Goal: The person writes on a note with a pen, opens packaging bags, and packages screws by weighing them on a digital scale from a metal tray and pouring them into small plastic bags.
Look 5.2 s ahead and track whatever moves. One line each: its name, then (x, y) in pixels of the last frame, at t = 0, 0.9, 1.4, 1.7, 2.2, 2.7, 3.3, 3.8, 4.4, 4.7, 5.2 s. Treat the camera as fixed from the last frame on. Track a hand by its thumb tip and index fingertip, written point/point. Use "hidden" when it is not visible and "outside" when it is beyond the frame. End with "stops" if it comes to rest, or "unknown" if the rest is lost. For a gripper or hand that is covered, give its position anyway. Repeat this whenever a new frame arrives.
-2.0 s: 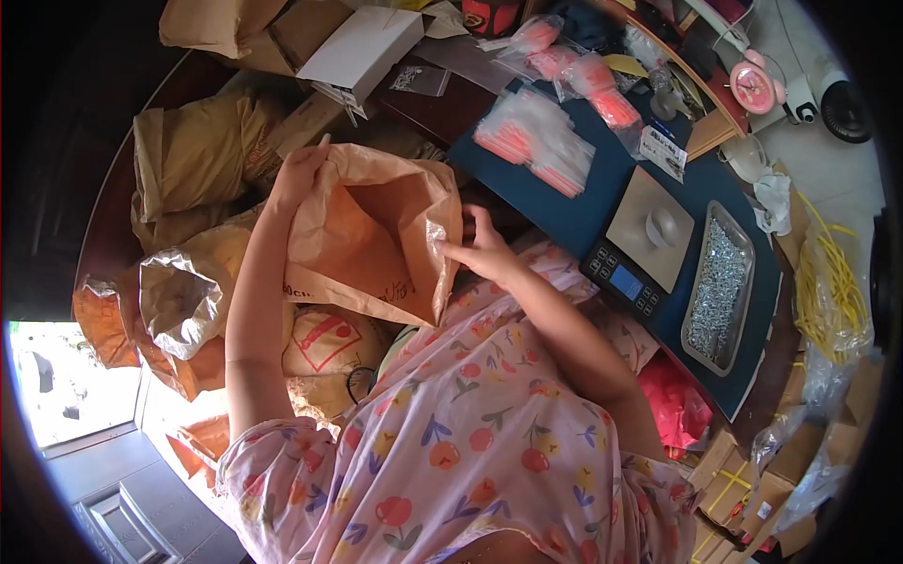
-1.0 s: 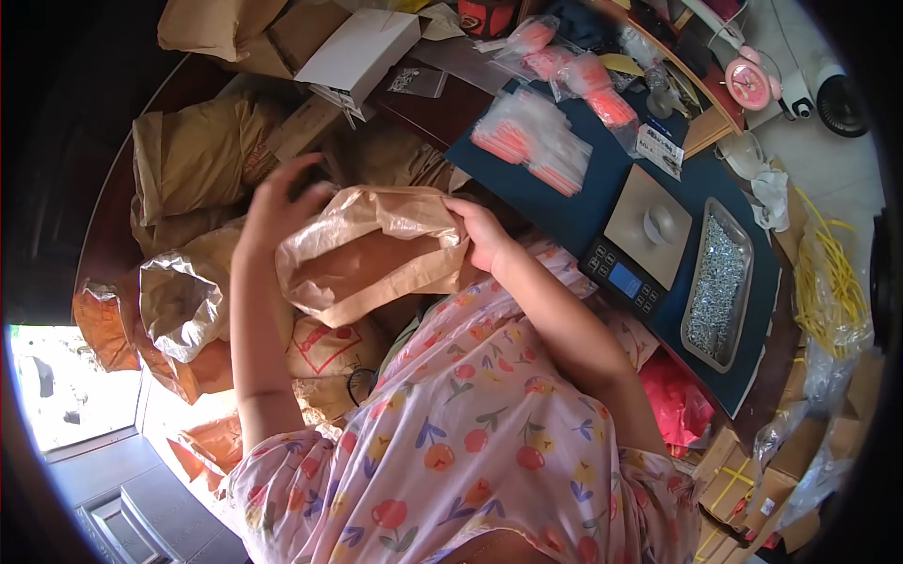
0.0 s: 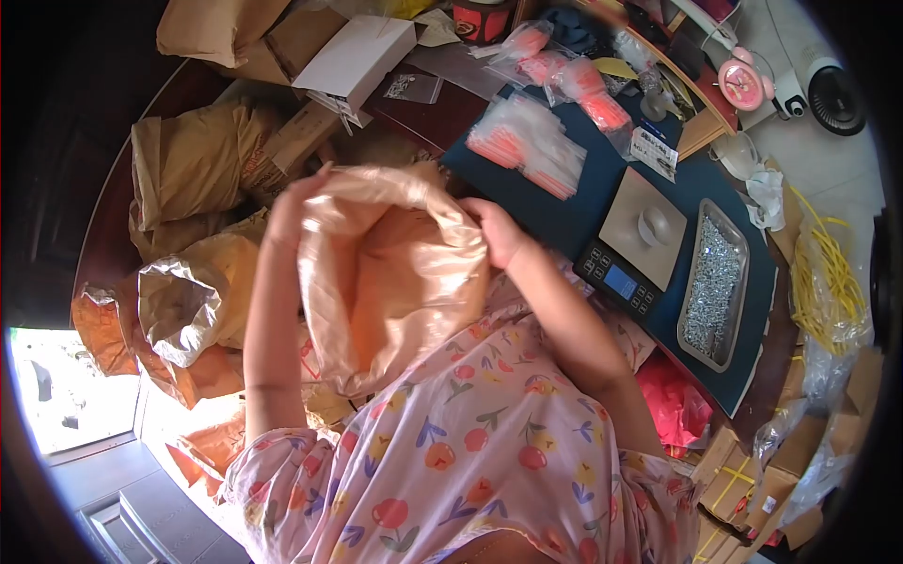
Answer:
brown paper sack: (391, 275) (392, 274) (394, 269) (370, 247) (361, 241) (363, 232) (362, 225) (373, 217) (388, 253) (394, 256) (396, 258)
left hand: (331, 174)/(345, 175) (375, 178)/(367, 180) (323, 167)/(332, 186) (288, 154)/(305, 161) (256, 169)/(269, 157) (271, 158)/(296, 162) (264, 159)/(291, 158) (255, 196)/(278, 182) (359, 209)/(362, 184) (336, 197)/(331, 198) (347, 218)/(340, 208)
right hand: (455, 201)/(439, 209) (444, 233)/(449, 228) (458, 209)/(443, 218) (444, 224)/(452, 209) (442, 173)/(416, 189) (393, 188)/(407, 195) (431, 201)/(443, 193) (466, 205)/(449, 208) (452, 181)/(434, 185) (472, 197)/(460, 205) (467, 219)/(470, 219)

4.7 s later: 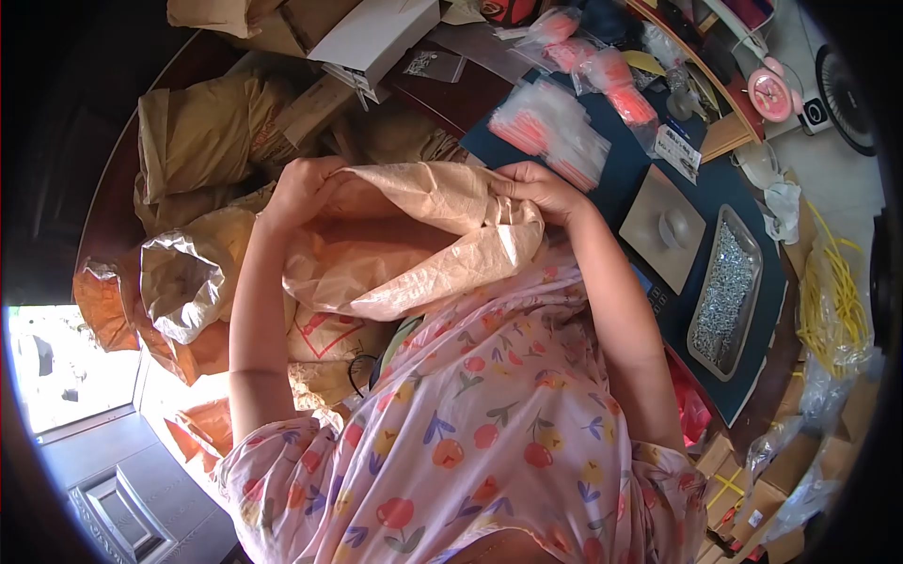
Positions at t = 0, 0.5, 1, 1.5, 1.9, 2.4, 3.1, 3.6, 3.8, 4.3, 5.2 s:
brown paper sack: (409, 240) (410, 241) (426, 253) (426, 228) (431, 225) (440, 210) (439, 226) (463, 218) (513, 201) stops
handful of silver screws: hidden hidden hidden hidden hidden hidden hidden hidden (724, 296) (739, 308) (683, 225)
left hand: (349, 175)/(344, 175) (360, 196)/(353, 185) (339, 183)/(339, 173) (360, 177)/(356, 166) (357, 173)/(359, 165) (370, 159)/(363, 147) (358, 190)/(340, 167) (370, 196)/(357, 157) (386, 181)/(389, 143) (549, 175)/(562, 161) (582, 212)/(593, 203)
right hand: (494, 183)/(480, 190) (486, 205)/(488, 205) (515, 208)/(494, 225) (493, 237)/(523, 192) (442, 270)/(448, 249) (450, 268)/(448, 255) (692, 308)/(692, 294) (716, 281)/(722, 292) (717, 286)/(719, 299) (747, 296)/(745, 301) (682, 206)/(686, 217)

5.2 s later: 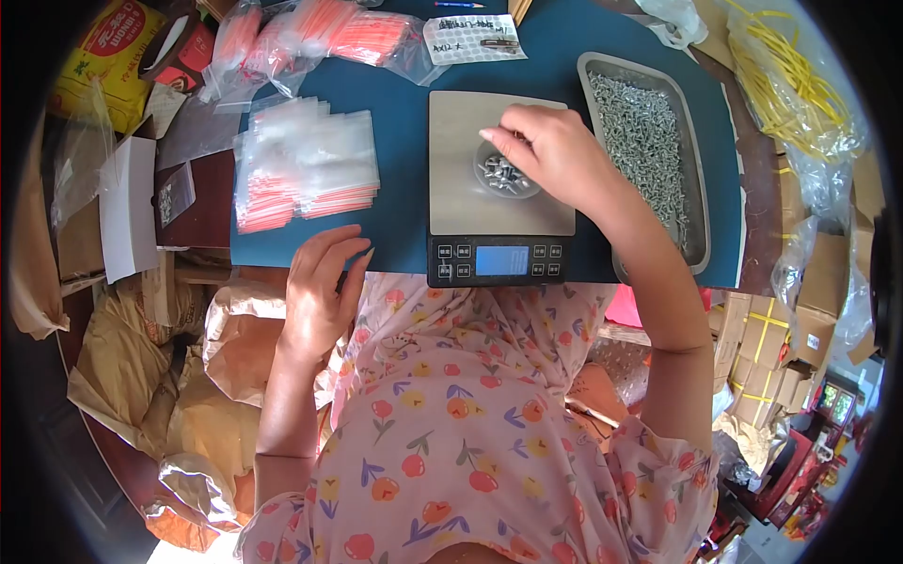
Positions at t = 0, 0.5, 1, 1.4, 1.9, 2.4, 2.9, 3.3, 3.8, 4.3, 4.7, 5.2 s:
small translucent plastic cup: (504, 169) (504, 169) (504, 169) (504, 169) (504, 169) (504, 169) (504, 169) (488, 168) (490, 236) (511, 178) stops
small clear zip bag: hidden hidden hidden (351, 163) (356, 167) (477, 328) (475, 330) (465, 288) (482, 282) (459, 277) (460, 296) (456, 314)
handful of silver screws: (502, 172) (486, 173) (486, 173) (486, 173) (486, 173) (486, 173) (486, 173) (485, 172) (472, 219) (454, 280) (458, 293) (448, 314)
handful of silver screws: hidden hidden hidden hidden hidden hidden hidden hidden hidden (580, 171) (506, 181) (506, 181)
left hand: (361, 260)/(361, 243) (367, 258)/(369, 241) (404, 251)/(409, 234) (395, 239)/(405, 222) (354, 201)/(361, 192) (471, 344)/(470, 341) (461, 352)/(446, 343) (464, 302)/(468, 298) (471, 282)/(486, 272) (449, 303)/(455, 298) (441, 312)/(442, 311) (422, 326)/(426, 321)
right hand: (489, 138)/(513, 139) (643, 128)/(651, 176) (565, 201)/(561, 171) (496, 194)/(498, 181) (572, 213)/(558, 211) (491, 313)/(479, 310) (510, 259)/(501, 264) (509, 166)/(508, 139) (519, 253)/(489, 238) (594, 126)/(548, 131) (615, 158)/(596, 143) (647, 207)/(650, 199)

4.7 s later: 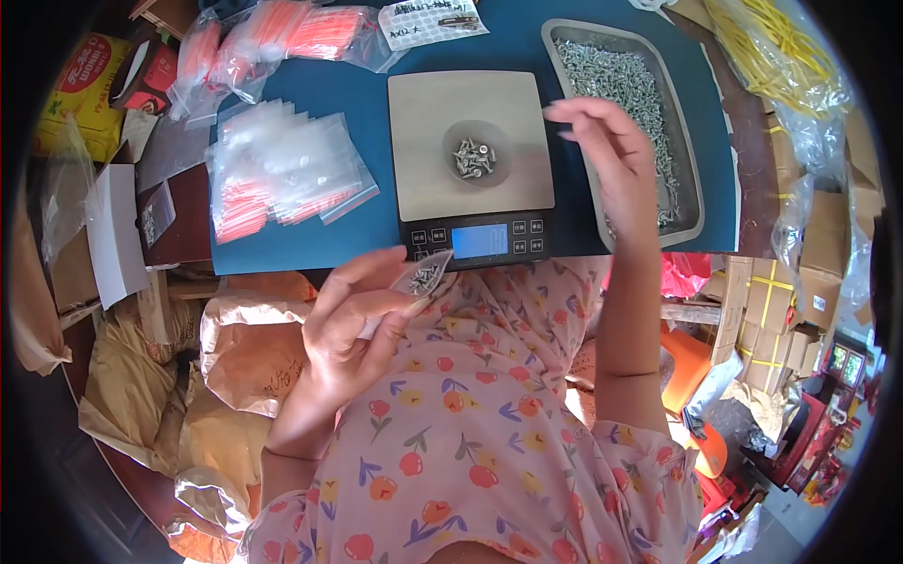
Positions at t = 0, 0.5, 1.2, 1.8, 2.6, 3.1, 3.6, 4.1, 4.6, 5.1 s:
small clear zip bag: (419, 281) (421, 300) (429, 299) (452, 302) (436, 345) (291, 366) hidden hidden hidden hidden
small clear zip bag: hidden hidden hidden hidden (341, 170) (341, 170) (342, 155) (426, 282) (457, 338) (449, 316)
handful of silver screws: (422, 278) (418, 302) (423, 303) (429, 318) (437, 339) hidden hidden hidden hidden hidden
left hand: (410, 300)/(409, 298) (395, 317)/(397, 311) (401, 316)/(405, 313) (429, 318)/(434, 307) (403, 360)/(394, 356) (277, 340)/(278, 323) (348, 195)/(354, 169) (411, 285)/(415, 282) (460, 351)/(457, 341) (446, 355)/(413, 353)
right hand: (582, 118)/(560, 105) (630, 172)/(633, 163) (629, 154)/(632, 150) (488, 294)/(487, 277) (466, 362)/(488, 346) (625, 166)/(645, 176) (637, 162)/(649, 154) (467, 288)/(454, 234) (466, 329)/(484, 326) (497, 247)/(503, 238)

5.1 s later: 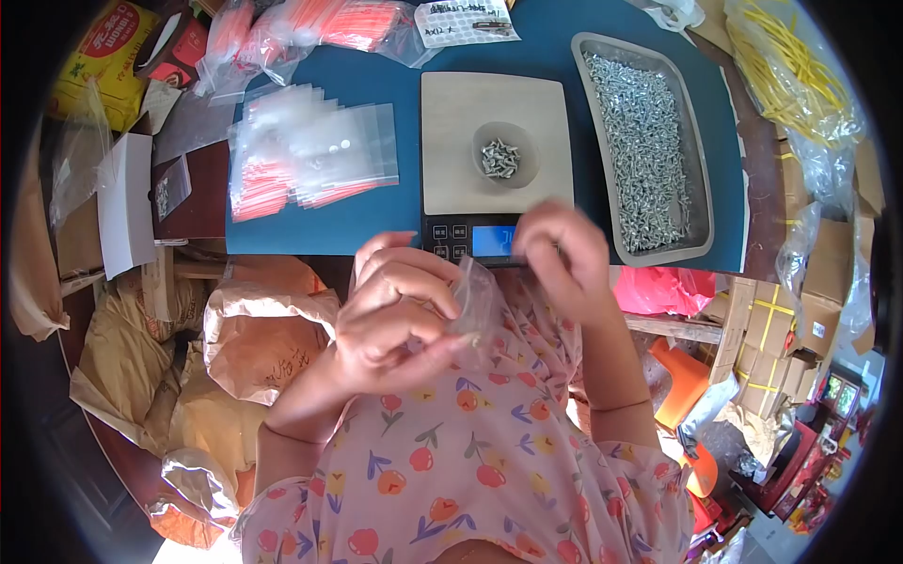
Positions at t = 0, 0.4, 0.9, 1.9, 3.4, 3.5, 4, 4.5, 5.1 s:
small translucent plastic cup: (504, 155) (512, 154) (520, 244) (513, 173) stops
small clear zip bag: (474, 306) (465, 277) (481, 263) (474, 301) hidden hidden hidden hidden hidden
handful of silver screws: (498, 158) (510, 150) (506, 252) hidden hidden hidden hidden hidden hidden
left hand: (466, 345)/(434, 341) (458, 315)/(428, 313) (465, 293)/(486, 276) (468, 322)/(474, 298) outside outside outside (485, 528)/(591, 536) (376, 218)/(432, 223)
right hand: (522, 245)/(527, 237) (502, 189)/(532, 131) (529, 262)/(507, 235) (499, 316)/(514, 310) (641, 170)/(653, 169) (641, 170)/(652, 169) (642, 171)/(650, 167) (641, 170)/(650, 167) (636, 169)/(649, 178)

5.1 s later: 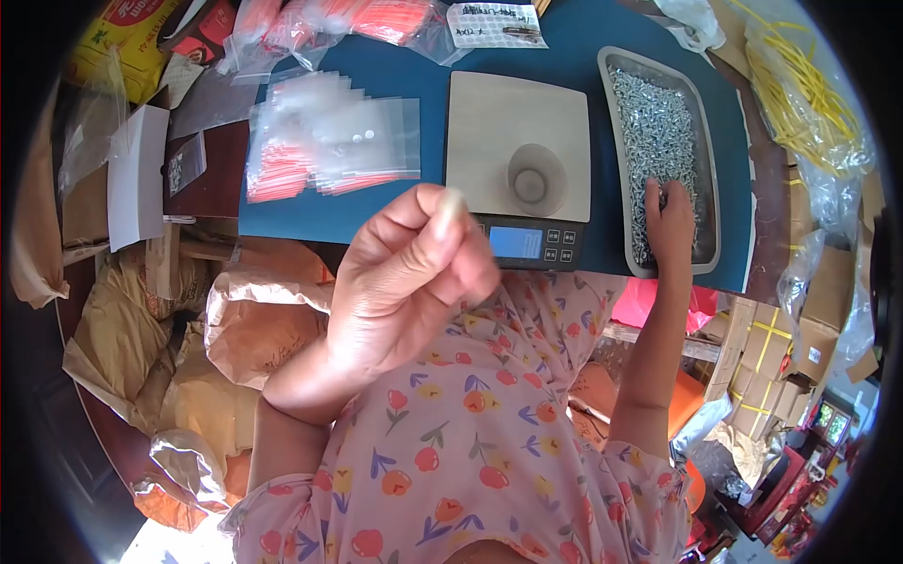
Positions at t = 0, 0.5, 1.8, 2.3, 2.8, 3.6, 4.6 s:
small clear zip bag: hidden (402, 140) (402, 140) (402, 140) (406, 149) (403, 215) (469, 271)
handful of silver screws: (663, 199) (692, 203) (532, 179) stops
left hand: (415, 205)/(470, 215) (346, 227)/(360, 271) (382, 225)/(391, 262) (379, 181)/(385, 168) (387, 187)/(392, 177) (398, 219)/(383, 220) (455, 288)/(454, 250)
right hand: (650, 183)/(662, 193) (696, 169)/(693, 191) (563, 117)/(567, 148) (612, 147)/(602, 185) (562, 133)/(569, 172) (572, 153)/(545, 156) (570, 167)/(530, 168)

